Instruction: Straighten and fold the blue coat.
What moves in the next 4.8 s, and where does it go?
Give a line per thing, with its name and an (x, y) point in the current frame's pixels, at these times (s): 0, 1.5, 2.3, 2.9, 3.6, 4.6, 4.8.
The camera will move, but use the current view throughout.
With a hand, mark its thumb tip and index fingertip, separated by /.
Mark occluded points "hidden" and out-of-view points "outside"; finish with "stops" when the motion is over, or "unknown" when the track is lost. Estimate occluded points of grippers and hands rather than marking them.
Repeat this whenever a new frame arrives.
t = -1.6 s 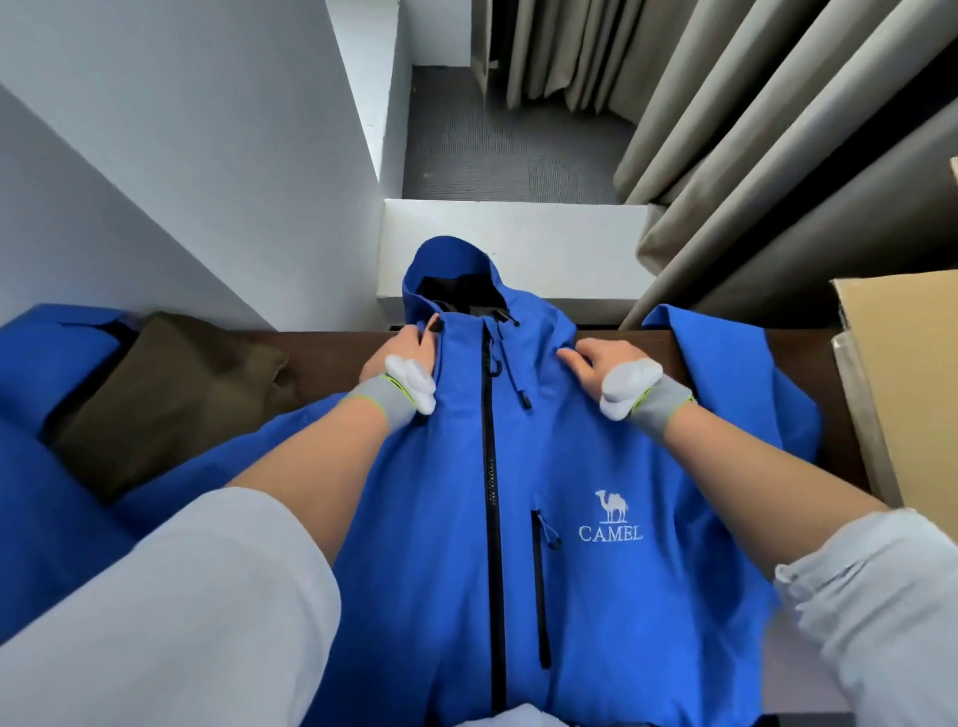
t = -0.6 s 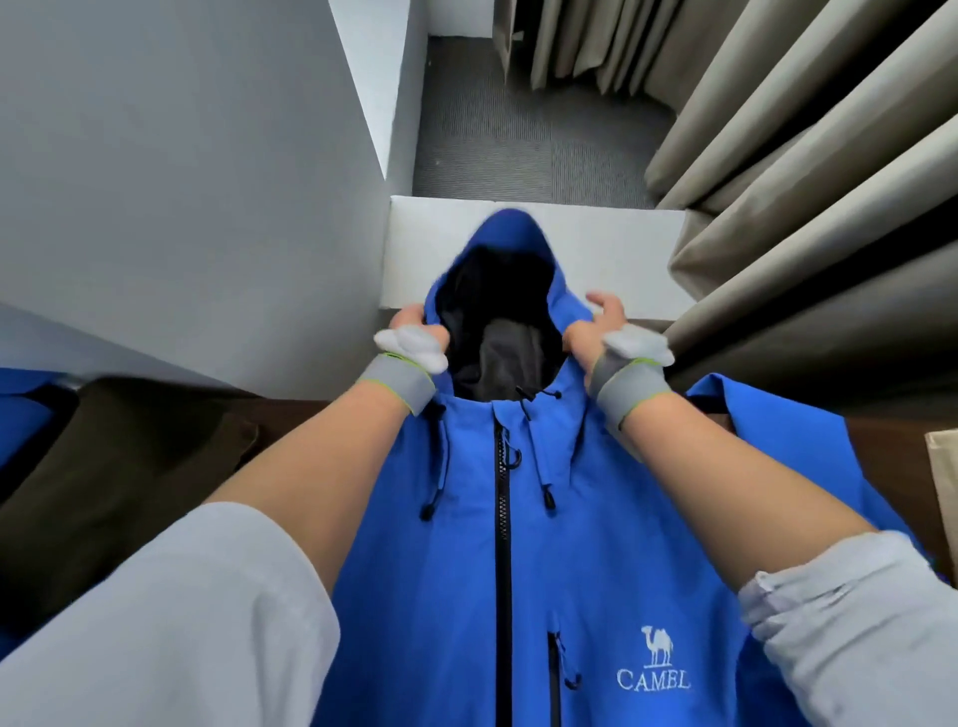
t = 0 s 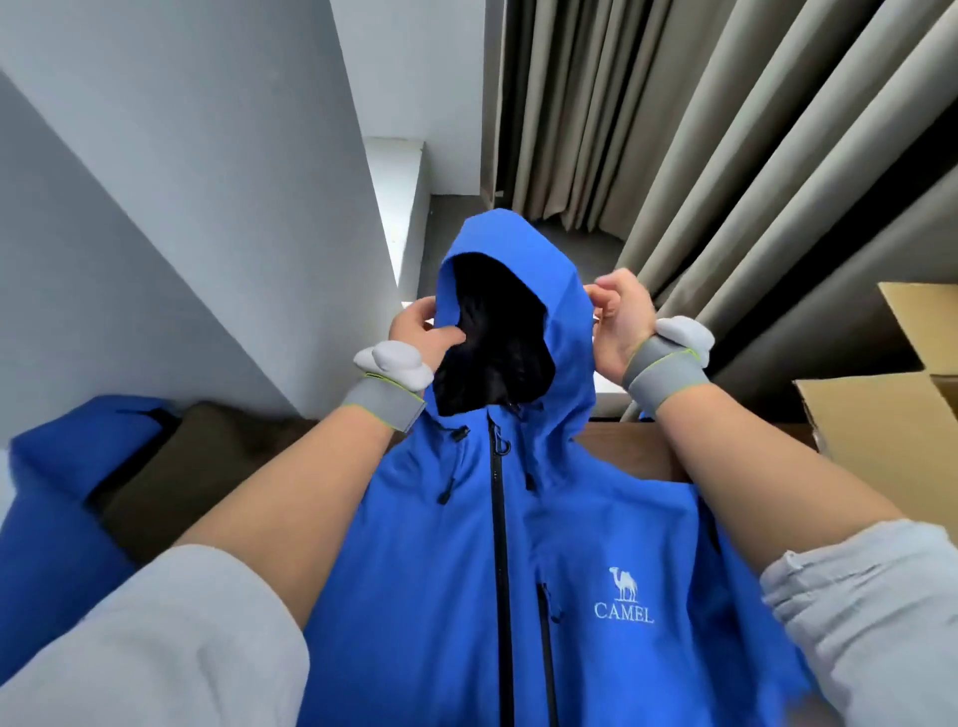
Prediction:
blue hooded coat: (503, 577) (505, 644) (504, 634) (502, 641) (491, 619) (506, 677) (499, 669)
left hand: (471, 334)/(459, 310) (471, 468)/(489, 472) (475, 476)/(442, 485) (389, 437)/(424, 451) (370, 546)/(377, 529) (400, 671)/(406, 687) (341, 601)/(332, 572)
right hand: (578, 285)/(580, 307) (556, 574)/(537, 572) (572, 520)/(565, 508) (596, 458)/(562, 477) (608, 543)/(600, 517) (616, 603)/(578, 620) (663, 555)/(640, 575)

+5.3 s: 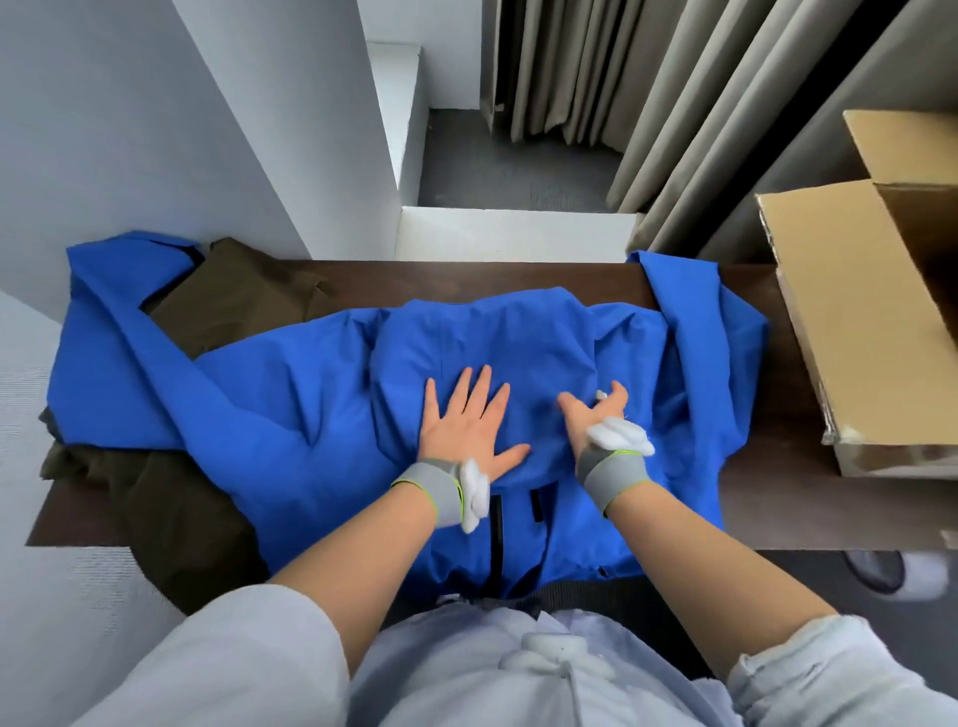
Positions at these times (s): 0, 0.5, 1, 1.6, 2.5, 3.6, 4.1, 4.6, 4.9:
blue hooded coat: (498, 435) (492, 436) (494, 432) (492, 427) (487, 413) (510, 405) (524, 403) (519, 401) (483, 408)
left hand: (522, 438)/(500, 374) (453, 396)/(441, 400) (458, 382)/(451, 396) (391, 388)/(359, 323) (506, 367)/(486, 323) (569, 351)/(559, 342) (640, 296)/(628, 318) (468, 206)/(506, 239) (320, 309)/(345, 301)
right hand: (551, 393)/(602, 381) (565, 389)/(552, 371) (568, 415)/(558, 383) (548, 343)/(576, 302) (502, 339)/(515, 304) (608, 291)/(606, 291) (691, 303)/(697, 299) (568, 275)/(583, 297) (453, 368)/(443, 342)

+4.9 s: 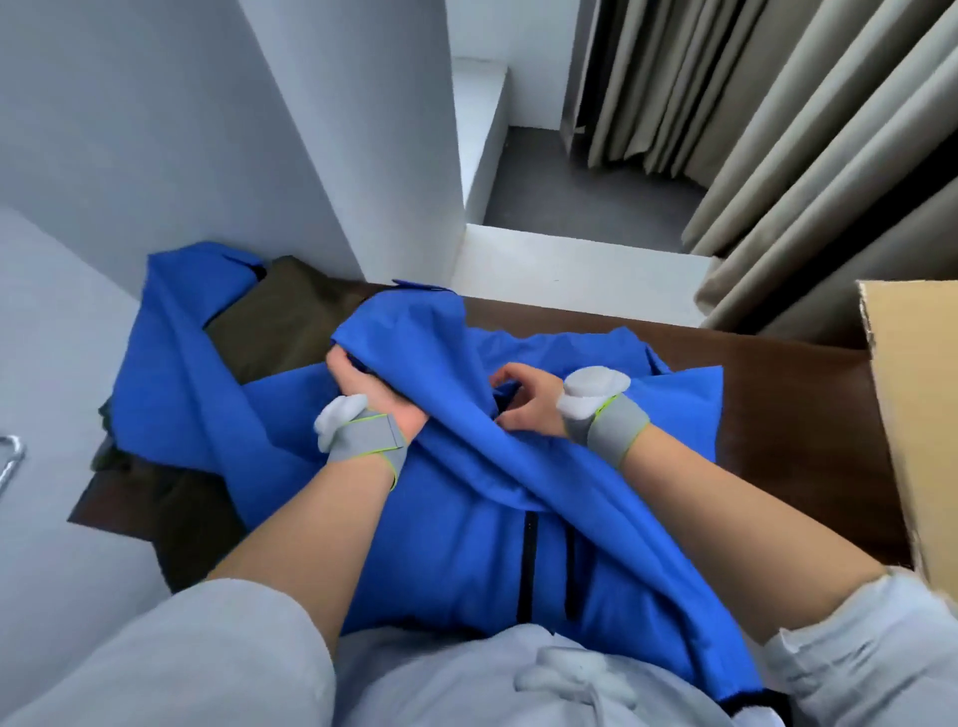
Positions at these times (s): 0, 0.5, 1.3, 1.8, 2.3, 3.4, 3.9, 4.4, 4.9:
blue hooded coat: (516, 472) (499, 487) (503, 493) (528, 517) (524, 514) (537, 488) (567, 488) (576, 485) (558, 489)
left hand: (370, 341)/(395, 339) (261, 342)/(293, 351) unknown
right hand: (493, 422)/(488, 391) (410, 382)/(404, 377) (509, 348)/(461, 378) (551, 490)/(556, 484) (575, 456)/(598, 432) (714, 452)/(772, 450) (745, 460)/(768, 467) (763, 512)/(756, 556) (698, 457)/(721, 438)

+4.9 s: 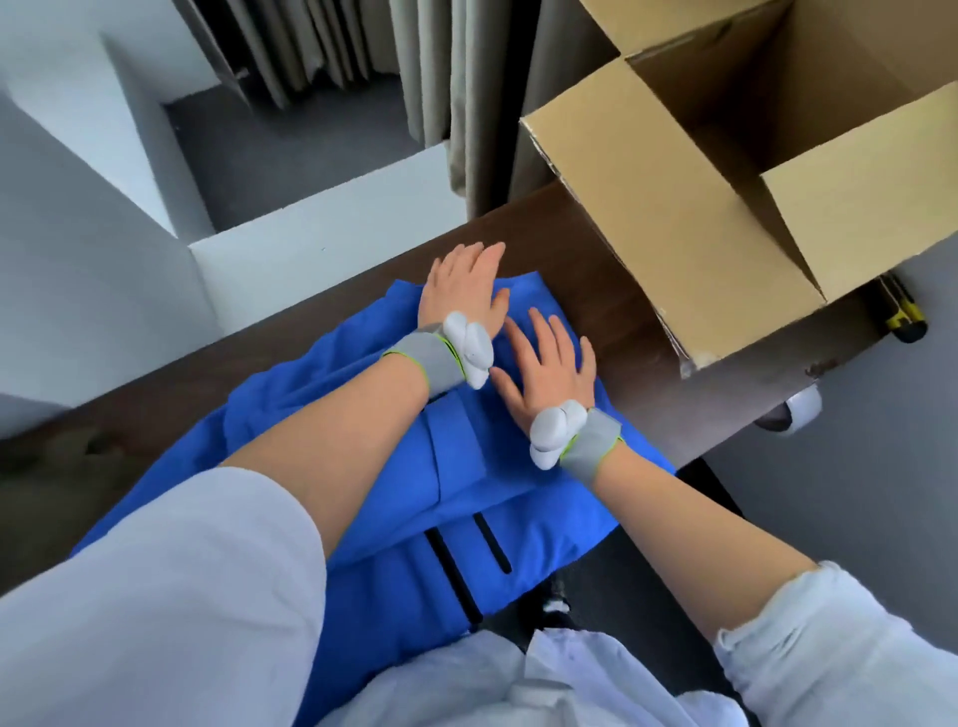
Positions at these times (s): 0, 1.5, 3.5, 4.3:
blue hooded coat: (404, 480) (319, 565) (372, 506) (364, 489)
left hand: (496, 287)/(488, 237) outside (159, 470)/(143, 477) (188, 416)/(158, 453)
right hand: (488, 367)/(503, 330) (121, 685)/(108, 692) (246, 417)/(273, 419) (289, 360)/(289, 357)

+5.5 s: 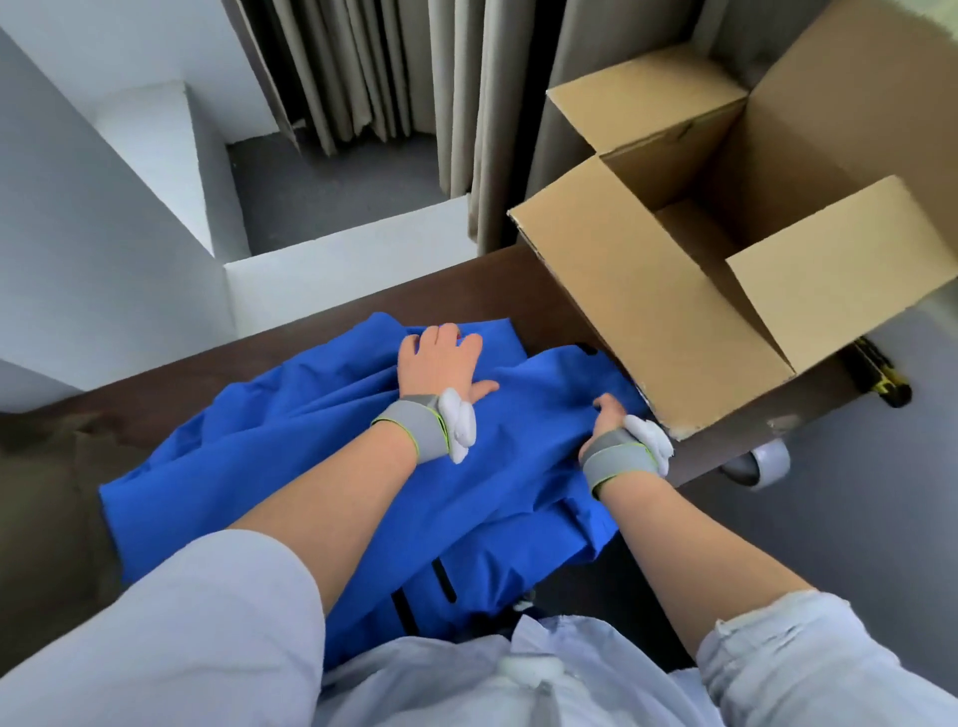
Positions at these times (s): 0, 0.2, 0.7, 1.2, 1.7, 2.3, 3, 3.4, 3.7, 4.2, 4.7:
blue hooded coat: (389, 495) (377, 491) (383, 484) (401, 485) (403, 482) (401, 479) (396, 476) (401, 478) (392, 478) (365, 490) (356, 505)
left hand: (494, 377)/(473, 346) (468, 425)/(457, 400) (521, 355)/(493, 374) (526, 369)/(483, 372) (504, 400)/(471, 389) (548, 350)/(519, 379) (525, 357)/(510, 359) (543, 350)/(529, 341) (513, 371)/(503, 329) (488, 457)/(447, 391) (353, 412)/(378, 416)
right hand: (586, 393)/(585, 403) (578, 377)/(578, 399) (593, 418)/(580, 398) (605, 412)/(579, 406) (598, 392)/(578, 388) (600, 380)/(574, 379) (612, 389)/(591, 387) (594, 402)/(589, 403) (563, 401)/(552, 399) (484, 417)/(480, 376) (463, 492)/(419, 423)

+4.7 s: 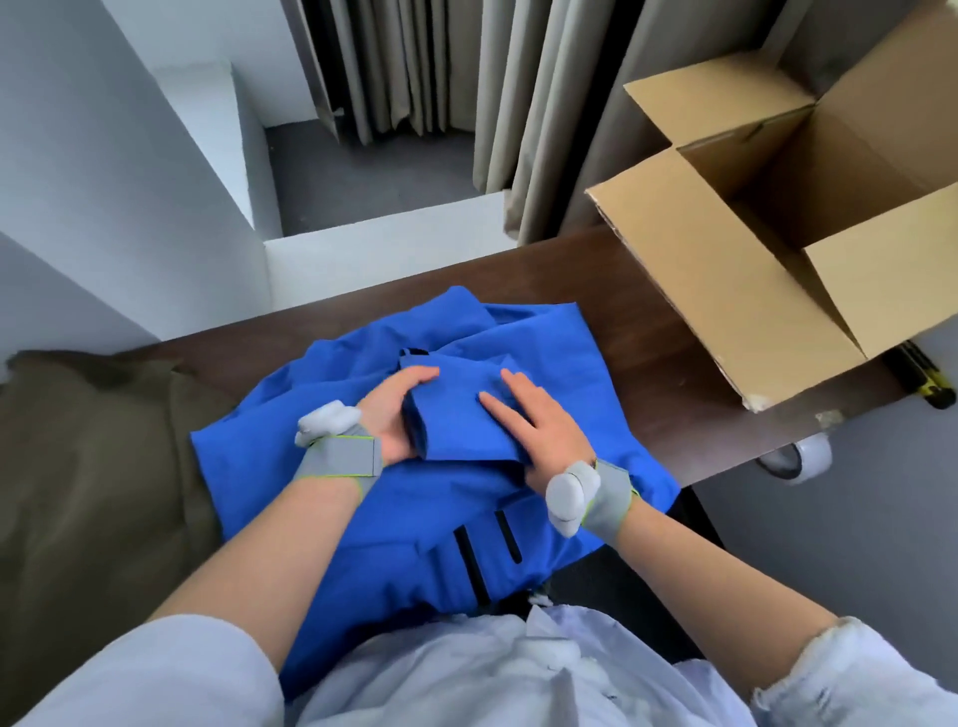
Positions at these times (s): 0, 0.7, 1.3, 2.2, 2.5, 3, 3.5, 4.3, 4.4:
blue hooded coat: (434, 457) (438, 469) (449, 464) (438, 468) (440, 479) (443, 488) (462, 484) (456, 483) (453, 485)
left hand: (439, 368)/(462, 374) (405, 443)/(409, 417) (492, 347)/(465, 336) (455, 344)/(443, 341) (446, 381)/(447, 361) (463, 349)/(472, 375) (470, 357)/(475, 375) (417, 448)/(392, 409) (397, 475)/(377, 417)
right hand: (531, 455)/(493, 387) (529, 450)/(550, 457) (525, 443)/(540, 441) (519, 439)/(516, 418) (547, 482)/(534, 443) (523, 454)/(532, 452) (522, 442)/(528, 436) (531, 445)/(526, 449) (524, 451)/(523, 448)

